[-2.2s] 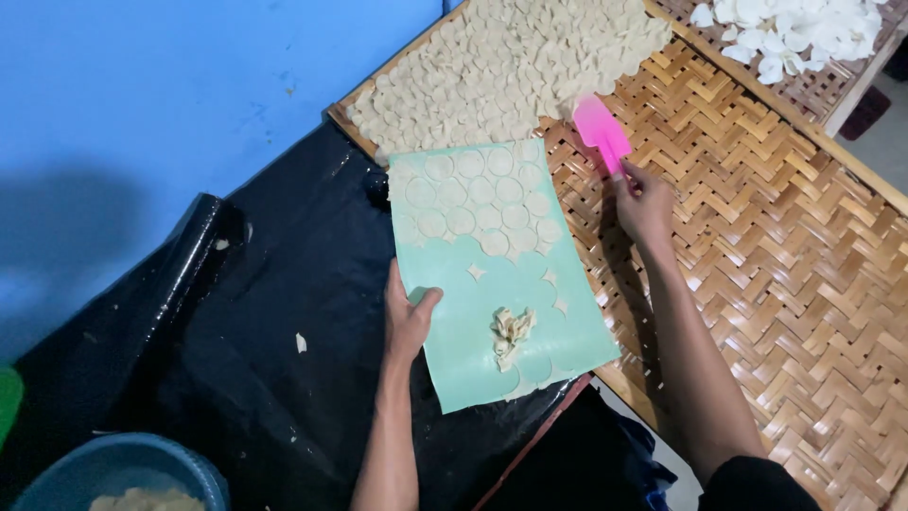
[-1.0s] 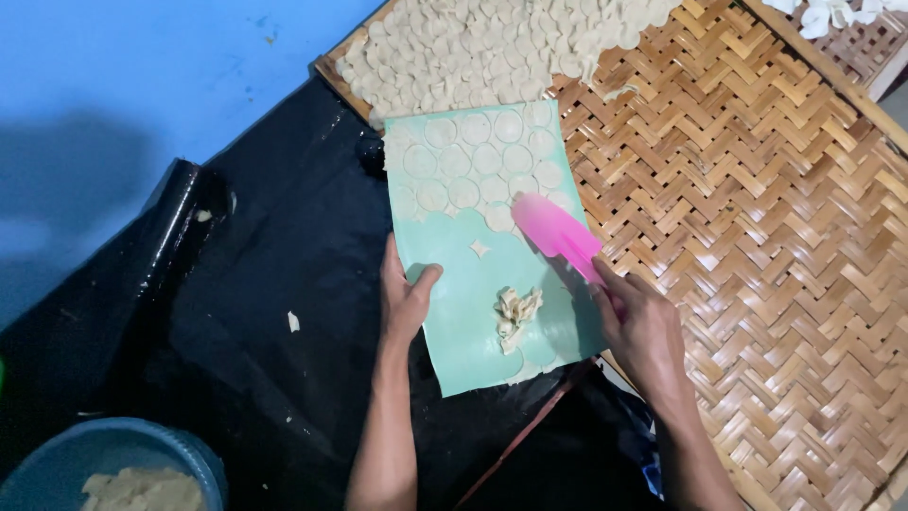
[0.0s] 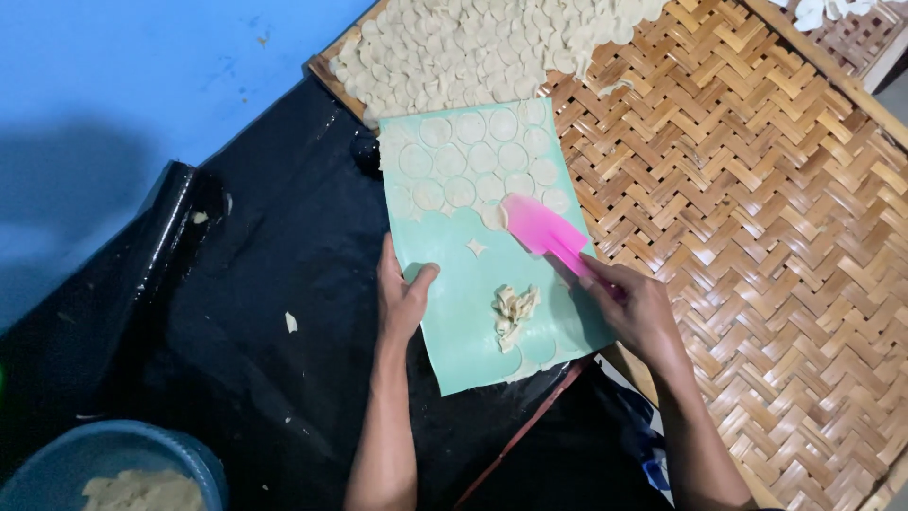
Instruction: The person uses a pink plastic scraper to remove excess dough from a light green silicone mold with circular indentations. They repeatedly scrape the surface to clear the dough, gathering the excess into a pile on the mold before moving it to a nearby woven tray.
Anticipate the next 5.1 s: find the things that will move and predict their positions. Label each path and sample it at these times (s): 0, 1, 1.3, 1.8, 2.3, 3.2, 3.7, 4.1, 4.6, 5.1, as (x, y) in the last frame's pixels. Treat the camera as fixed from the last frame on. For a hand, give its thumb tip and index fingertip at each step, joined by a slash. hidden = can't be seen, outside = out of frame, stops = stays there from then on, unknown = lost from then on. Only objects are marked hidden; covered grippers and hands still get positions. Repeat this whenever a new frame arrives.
pink plastic scraper: (549, 236) (526, 224) (493, 263) (560, 236) (546, 237) (635, 71) (634, 66) (585, 174) (594, 234) (572, 228)
round dough piece: (495, 216) (496, 215) (496, 215) (496, 215) (497, 216) (599, 38) (599, 43) hidden hidden hidden
right hand: (587, 281)/(588, 258) (564, 274)/(562, 246) (566, 320)/(539, 282) (599, 305)/(594, 275) (587, 291)/(586, 264) (647, 119)/(654, 105) (660, 139)/(661, 81) (614, 229)/(617, 199) (626, 283)/(628, 253) (607, 281)/(608, 249)

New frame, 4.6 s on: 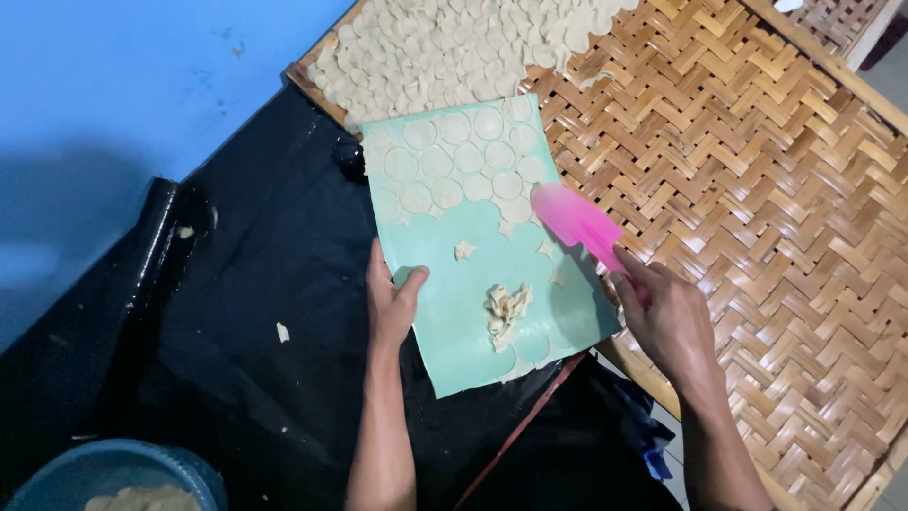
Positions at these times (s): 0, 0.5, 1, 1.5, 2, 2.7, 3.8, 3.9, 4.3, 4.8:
pink plastic scraper: (583, 227) (560, 223) (523, 234) (583, 232) (562, 237) (584, 234) (582, 230) (578, 234) (571, 229) (526, 251)
round dough piece: (515, 210) (515, 210) (515, 210) (515, 210) (515, 210) (515, 210) (515, 210) (521, 214) (520, 207) (474, 238)
right hand: (617, 277)/(618, 246) (596, 276)/(597, 243) (570, 287)/(563, 253) (616, 294)/(616, 263) (602, 294)/(598, 261) (625, 293)/(621, 259) (620, 285)/(619, 255) (618, 282)/(616, 255) (611, 281)/(608, 260) (581, 295)/(571, 272)

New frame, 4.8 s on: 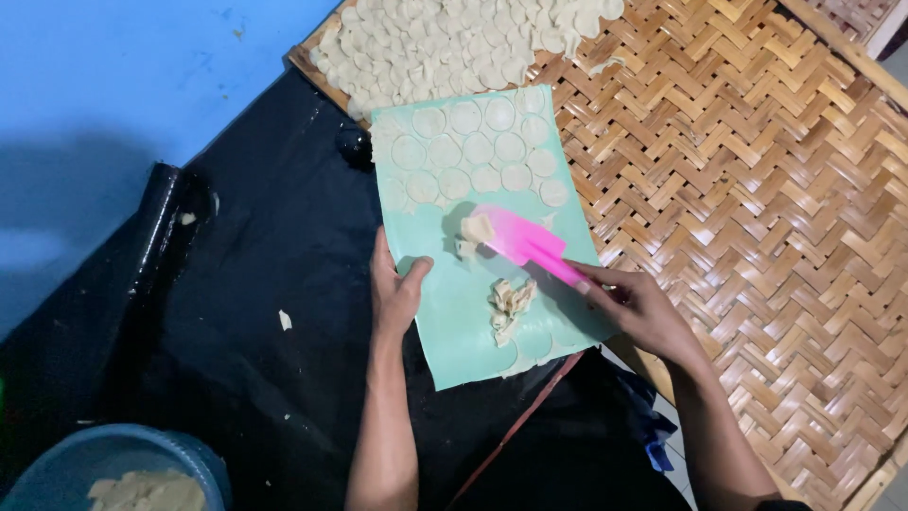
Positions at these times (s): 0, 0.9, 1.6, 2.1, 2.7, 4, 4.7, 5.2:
pink plastic scraper: (528, 243) (527, 239) (655, 79) (632, 37) (640, 35) (556, 223) (617, 207) (605, 204)
round dough piece: (477, 229) (477, 222) (620, 40) (596, 13) hidden hidden hidden hidden
left hand: (426, 257)/(413, 223) (460, 246)/(383, 213) (462, 247)/(386, 212) (460, 247)/(389, 211) (460, 246)/(388, 210) (428, 236)/(398, 212) (422, 237)/(394, 214) (419, 236)/(392, 214)
right hand: (583, 287)/(573, 264) (572, 285)/(566, 260) (661, 144)/(674, 113) (642, 97)/(652, 67) (650, 115)/(661, 76) (605, 278)/(599, 267) (654, 260)/(658, 235) (649, 259)/(639, 246)

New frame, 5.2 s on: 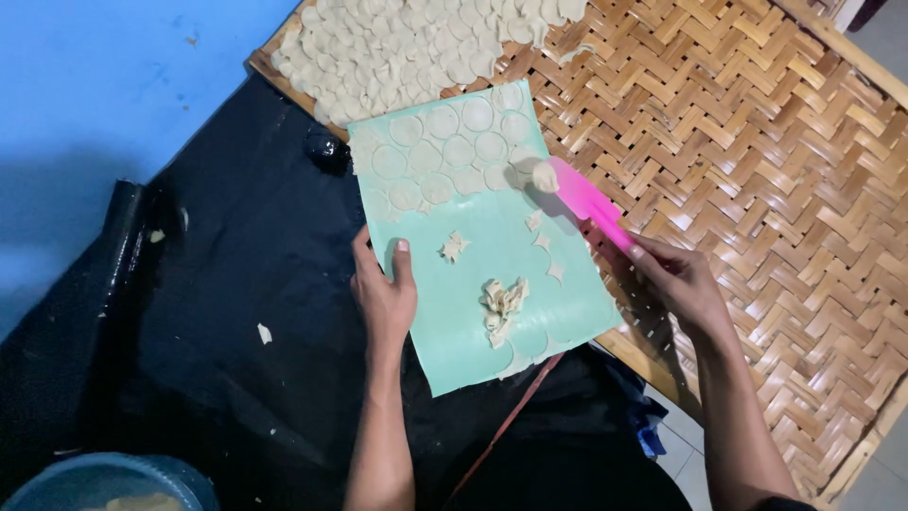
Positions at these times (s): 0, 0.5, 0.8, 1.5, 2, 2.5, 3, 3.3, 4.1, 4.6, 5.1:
pink plastic scraper: (589, 200) (590, 73) (557, 54) (500, 139) (474, 191) (463, 191) (474, 182) (461, 192) (556, 91) (542, 62) (542, 71)
round dough piece: (545, 177) (542, 40) (509, 33) hidden hidden hidden hidden hidden hidden hidden hidden
round dough piece: (406, 194) (406, 194) (406, 194) (406, 194) (406, 194) (405, 190) (407, 190) (408, 189) (505, 60) (497, 49) (496, 54)
right hand: (635, 253)/(626, 241) (612, 134)/(620, 110) (587, 110)/(588, 82) (560, 203)/(551, 171) (527, 241)/(519, 212) (518, 234)/(509, 205) (535, 233)/(526, 209) (517, 234)/(511, 206) (585, 159)/(593, 130) (592, 121)/(586, 88) (595, 128)/(584, 98)

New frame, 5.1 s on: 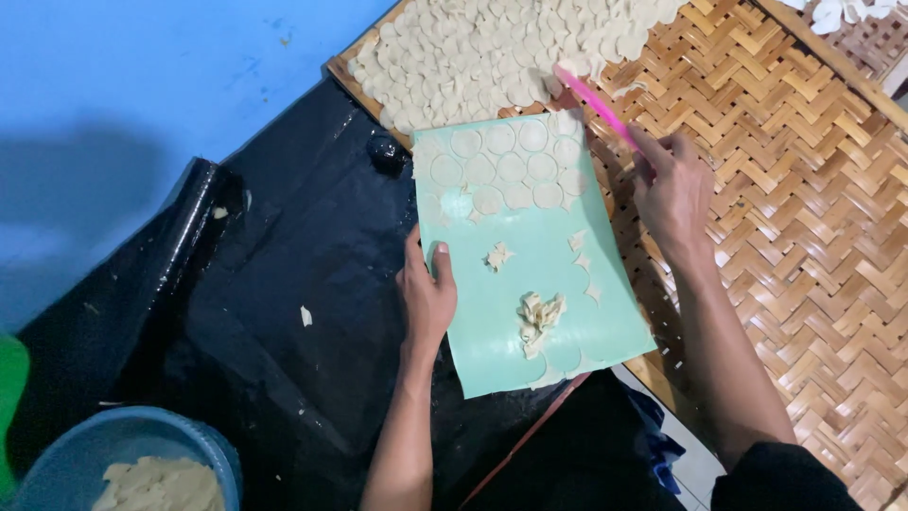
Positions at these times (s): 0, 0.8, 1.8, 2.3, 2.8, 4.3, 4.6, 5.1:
pink plastic scraper: (596, 104) (555, 209) (578, 181) (631, 101) (646, 87) (564, 216) (567, 221) (634, 143)
round dough piece: (487, 200) (487, 200) (530, 153) (585, 72) (588, 72) hidden hidden hidden
round dough piece: (518, 196) (518, 196) (518, 196) (518, 196) (518, 196) (517, 196) (517, 203) (593, 111)
right hand: (642, 161)/(634, 132) (603, 268)/(600, 238) (616, 251)/(613, 228) (655, 159)/(658, 138) (668, 174)/(672, 132) (606, 275)/(608, 249) (615, 277)/(610, 256) (660, 210)/(664, 190)

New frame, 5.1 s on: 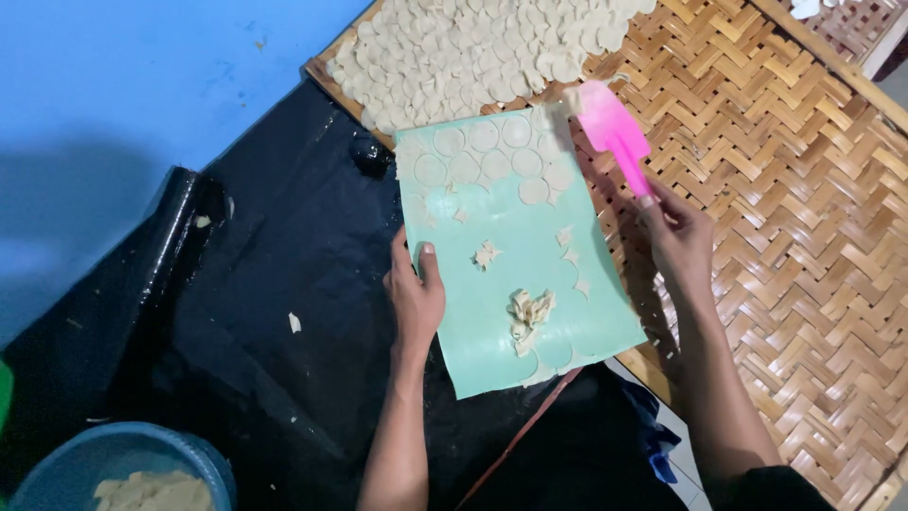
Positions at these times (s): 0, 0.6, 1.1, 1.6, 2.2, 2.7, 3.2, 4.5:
pink plastic scraper: (616, 132) (627, 85) (635, 96) (593, 209) (580, 210) (599, 186) (638, 83) (608, 192)
round dough piece: (573, 101) (585, 55) (582, 62) hidden hidden hidden hidden hidden
round dough piece: (533, 190) (533, 190) (533, 190) (533, 190) (531, 195) (550, 159) (597, 52) hidden
right hand: (645, 198)/(647, 178) (649, 141)/(654, 125) (653, 174)/(660, 140) (624, 270)/(635, 248) (621, 268)/(624, 247) (639, 252)/(631, 236) (657, 141)/(660, 127) (648, 247)/(656, 227)

